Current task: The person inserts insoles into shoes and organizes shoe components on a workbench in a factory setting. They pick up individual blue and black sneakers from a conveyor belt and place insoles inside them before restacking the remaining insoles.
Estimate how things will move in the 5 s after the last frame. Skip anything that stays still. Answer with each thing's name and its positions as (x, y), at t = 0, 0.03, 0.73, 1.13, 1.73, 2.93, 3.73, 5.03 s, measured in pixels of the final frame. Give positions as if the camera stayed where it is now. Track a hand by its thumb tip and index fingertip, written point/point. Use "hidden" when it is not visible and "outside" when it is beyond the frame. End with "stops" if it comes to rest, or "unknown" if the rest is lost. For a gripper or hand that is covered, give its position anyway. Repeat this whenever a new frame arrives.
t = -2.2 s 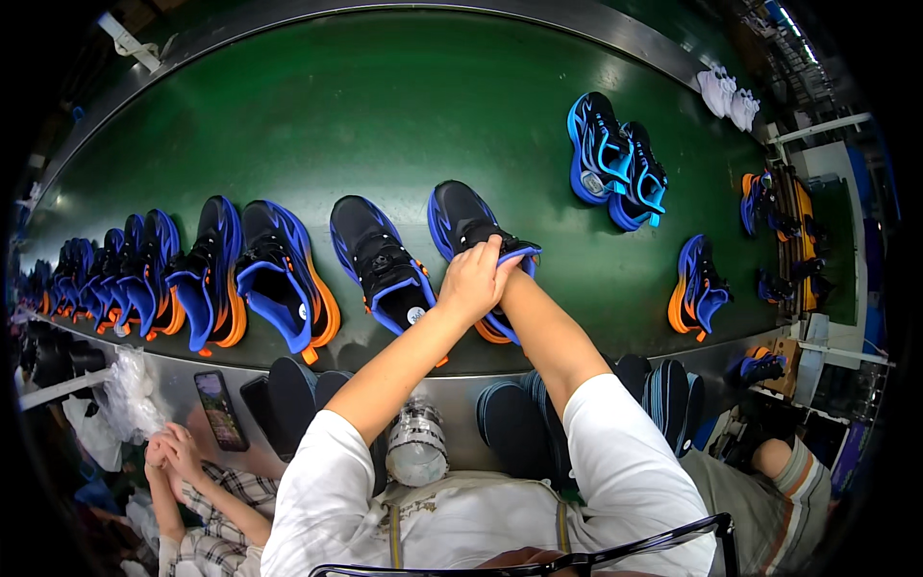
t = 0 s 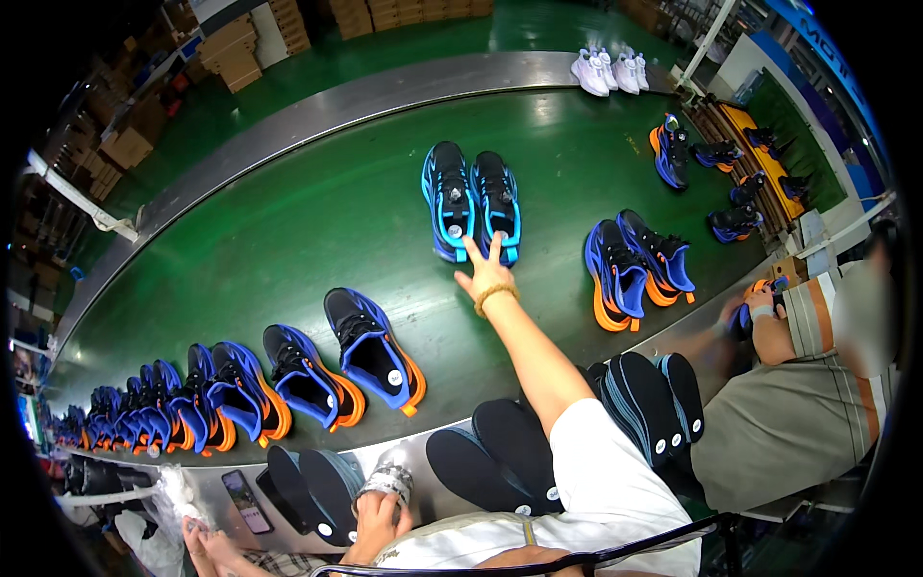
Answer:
stack of black and blue insoles: hidden hidden (575, 392) (575, 392) (564, 400) (576, 421) (463, 423) (512, 267)
stack of black and blue insoles: (639, 407) (639, 407) (639, 407) (639, 407) (640, 396) (729, 405) (662, 421) (601, 269)
clear glass jar: (387, 483) (387, 485) (395, 494) (504, 451) stops
left hand: (402, 510)/(395, 497) (403, 511)/(395, 498) (394, 496)/(390, 490) (547, 508)/(556, 504) (601, 416)/(595, 416) (640, 504)/(634, 457) (478, 552)/(504, 469) (541, 287)/(490, 270)
right hand: (460, 278)/(465, 237) (462, 283)/(466, 242) (612, 402)/(623, 385) (691, 429)/(697, 416) (652, 406)/(645, 396) (698, 479)/(703, 434) (646, 481)/(645, 430) (595, 303)/(628, 273)

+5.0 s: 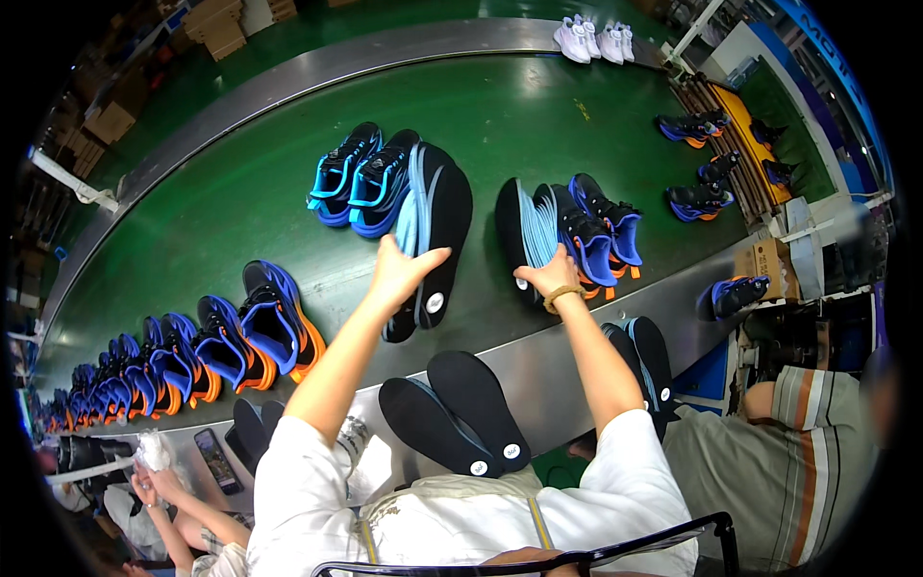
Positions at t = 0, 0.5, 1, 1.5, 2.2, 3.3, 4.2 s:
stack of black and blue insoles: (430, 234) (446, 264) (424, 268) (411, 265) (438, 272) (412, 272) (450, 256)
stack of black and blue insoles: (528, 238) (509, 268) (533, 265) (524, 279) (501, 270) (526, 265) (537, 249)
left hand: (439, 254)/(396, 237) (455, 273)/(412, 262) (441, 315)/(428, 264) (440, 318)/(427, 265) (443, 282)/(401, 261) (452, 313)/(448, 282) (461, 300)/(434, 254)
right hand: (519, 275)/(564, 245) (508, 278)/(531, 260) (500, 322)/(502, 281) (499, 320)/(498, 282) (500, 280)/(516, 265) (499, 307)/(503, 261) (505, 296)/(504, 255)

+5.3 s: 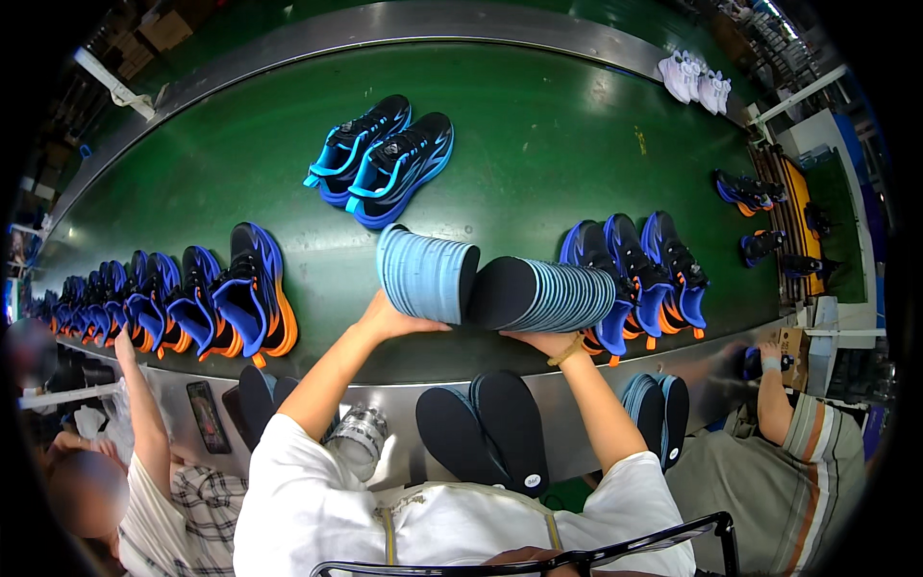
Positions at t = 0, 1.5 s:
stack of black and blue insoles: (427, 277) (446, 251)
stack of black and blue insoles: (541, 296) (506, 255)
left hand: (441, 331)/(434, 286) (458, 321)/(417, 247)
right hand: (502, 336)/(513, 289) (477, 319)/(537, 250)

